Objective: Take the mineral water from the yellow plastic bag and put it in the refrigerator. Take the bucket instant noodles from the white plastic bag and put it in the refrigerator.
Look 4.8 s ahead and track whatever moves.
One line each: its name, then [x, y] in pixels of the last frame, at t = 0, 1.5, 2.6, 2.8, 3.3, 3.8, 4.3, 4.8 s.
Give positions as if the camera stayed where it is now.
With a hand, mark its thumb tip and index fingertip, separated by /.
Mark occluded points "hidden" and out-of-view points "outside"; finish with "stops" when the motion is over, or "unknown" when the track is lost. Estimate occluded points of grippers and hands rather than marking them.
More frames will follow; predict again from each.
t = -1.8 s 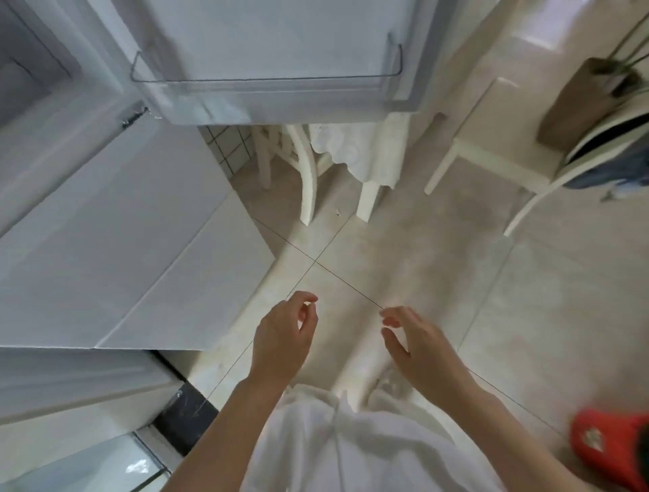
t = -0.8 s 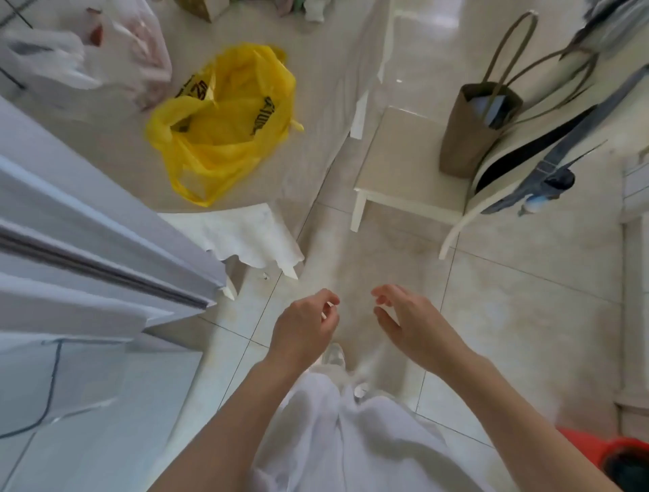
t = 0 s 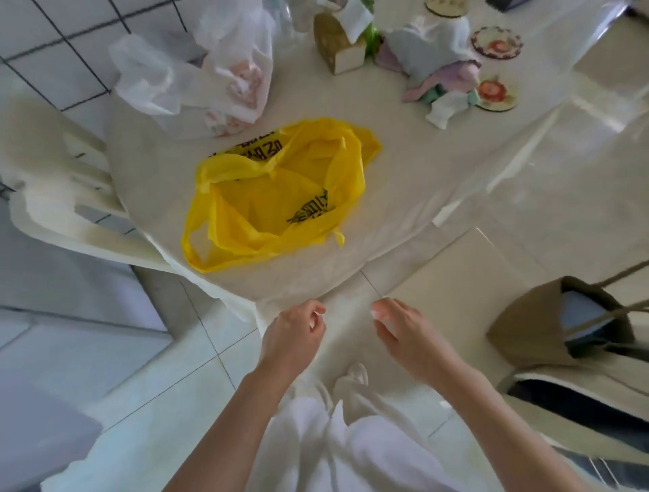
white plastic bag: [205, 76] [205, 76] [210, 55] [209, 47] [219, 73] [228, 82] [224, 81] [220, 75]
left hand: [318, 312]/[324, 309] [188, 111]/[187, 77] [162, 75]/[166, 81] [175, 47]/[176, 71] [205, 125]/[206, 76] [193, 141]/[183, 140] [209, 123]/[218, 89] [197, 81]/[189, 109]
right hand: [378, 322]/[373, 312] [218, 64]/[197, 59] [256, 41]/[249, 46] [268, 50]/[256, 42] [285, 71]/[284, 69] [291, 50]/[299, 57] [229, 71]/[230, 72] [237, 43]/[222, 45]

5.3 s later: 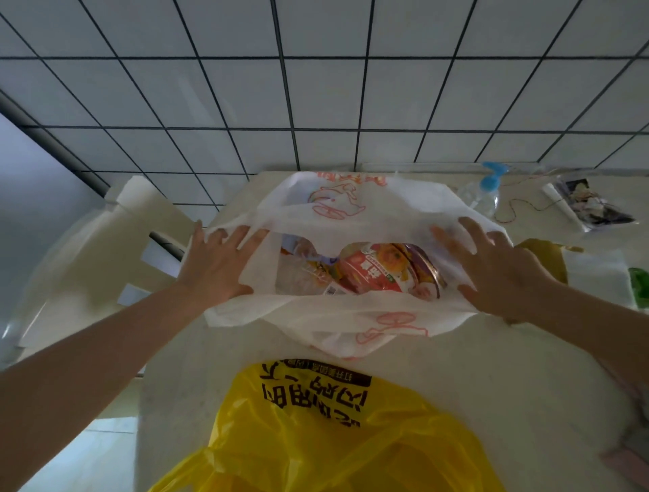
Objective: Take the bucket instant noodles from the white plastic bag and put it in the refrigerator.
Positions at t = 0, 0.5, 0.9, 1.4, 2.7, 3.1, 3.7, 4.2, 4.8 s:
white plastic bag: [347, 264] [360, 253] [359, 261] [356, 260] stops
red instant noodle bucket: [380, 269] [380, 269] [380, 269] [380, 269] [380, 269] [405, 286] [360, 343] outside hidden
purple instant noodle bucket: [431, 269] [431, 269] [431, 269] [431, 269] [412, 236] [424, 244] [434, 266] [316, 459] outside
left hand: [250, 301]/[258, 227] [262, 223]/[284, 157] [262, 236]/[257, 224] [342, 298]/[337, 237] [355, 289]/[400, 257] [369, 298]/[403, 257] [340, 335]/[309, 265] outside outside
right hand: [451, 284]/[439, 224] [454, 229]/[427, 187] [455, 226]/[435, 202] [420, 283]/[439, 207] [409, 261]/[418, 216] [415, 273]/[439, 219] [430, 296]/[472, 226] [344, 460]/[365, 415] outside

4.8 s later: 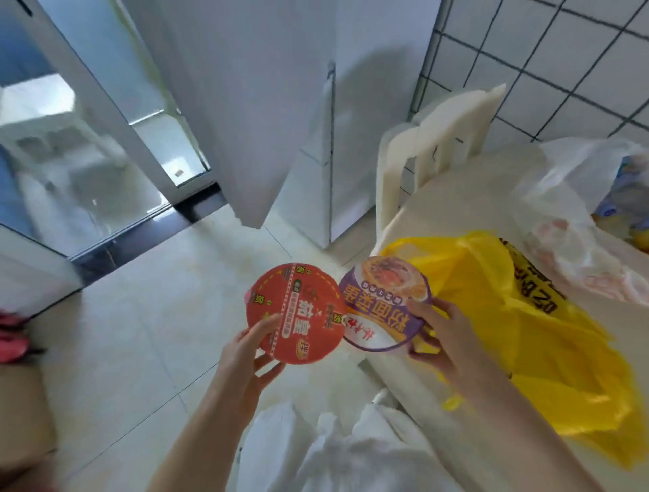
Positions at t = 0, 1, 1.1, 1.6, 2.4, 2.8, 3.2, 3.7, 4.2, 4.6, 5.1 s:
red instant noodle bucket: [296, 313] outside outside outside [72, 63] outside outside outside outside outside outside
purple instant noodle bucket: [383, 303] [91, 305] [83, 286] [60, 210] [115, 100] [164, 0] outside outside outside outside outside
left hand: [286, 322]/[283, 325] outside outside outside [53, 57]/[76, 77] outside outside outside outside outside outside
right hand: [407, 304]/[418, 297] [100, 291]/[127, 288] [94, 270]/[118, 271] [71, 197]/[94, 206] [123, 100]/[146, 113] outside/[197, 26] outside outside outside outside outside

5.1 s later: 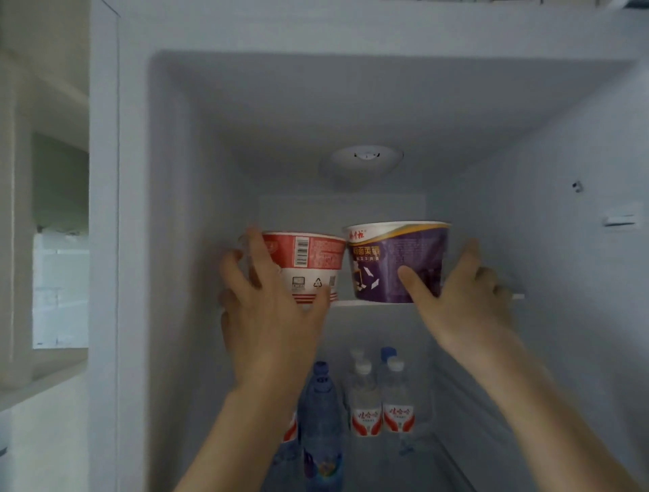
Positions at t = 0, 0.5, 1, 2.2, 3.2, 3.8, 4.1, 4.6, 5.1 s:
red instant noodle bucket: [299, 267] [301, 266] [300, 265] [272, 294] hidden hidden hidden hidden hidden
purple instant noodle bucket: [398, 262] [376, 261] [359, 260] [348, 288] hidden hidden hidden hidden hidden
left hand: [330, 283]/[253, 225] [298, 268]/[298, 232] [299, 269]/[300, 230] [403, 434]/[418, 407] unknown
right hand: [403, 270]/[472, 243] [378, 269]/[391, 221] [366, 262]/[365, 221] [484, 413]/[484, 370] unknown

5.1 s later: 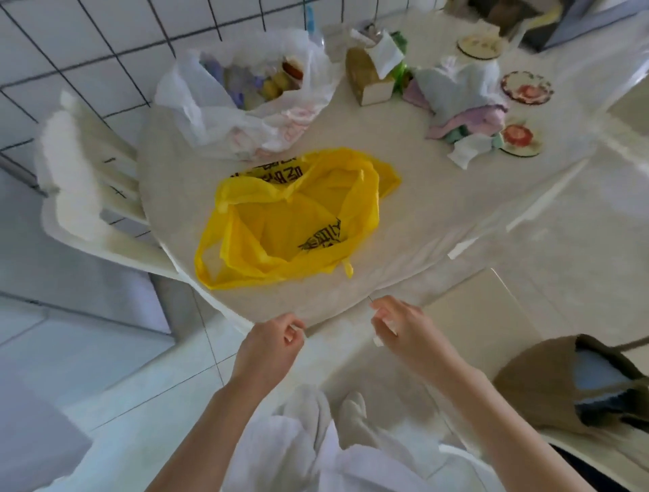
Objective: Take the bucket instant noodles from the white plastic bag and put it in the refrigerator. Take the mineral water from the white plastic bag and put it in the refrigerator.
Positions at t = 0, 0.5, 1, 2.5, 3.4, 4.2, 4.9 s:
blue-capped water bottle: [235, 91] [235, 91] [235, 91] [225, 91] [190, 15] [196, 214] outside
blue-capped water bottle: [239, 79] [239, 79] [239, 79] [236, 65] [235, 3] [230, 160] outside
left hand: [299, 330]/[304, 327] [267, 221]/[269, 218] [252, 139]/[255, 137] [226, 99]/[227, 99] [174, 1]/outside [190, 215]/[161, 200] outside
right hand: [377, 319]/[372, 308] [328, 201]/[323, 198] [306, 132]/[302, 132] [243, 66]/[259, 70] outside [210, 147]/[200, 144] outside

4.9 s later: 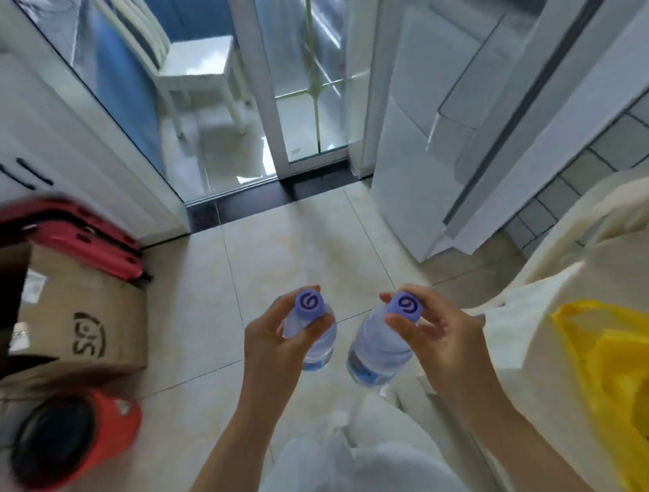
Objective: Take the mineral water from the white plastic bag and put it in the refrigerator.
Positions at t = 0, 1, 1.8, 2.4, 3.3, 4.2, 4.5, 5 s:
blue-capped water bottle: [310, 333] [277, 83] outside outside outside outside outside outside
blue-capped water bottle: [383, 343] [311, 72] outside outside outside outside stops
left hand: [336, 317]/[319, 290] [292, 92]/[288, 84] [366, 3]/outside outside outside outside outside outside
right hand: [390, 315]/[390, 298] [317, 87]/[324, 87] outside outside outside outside outside outside

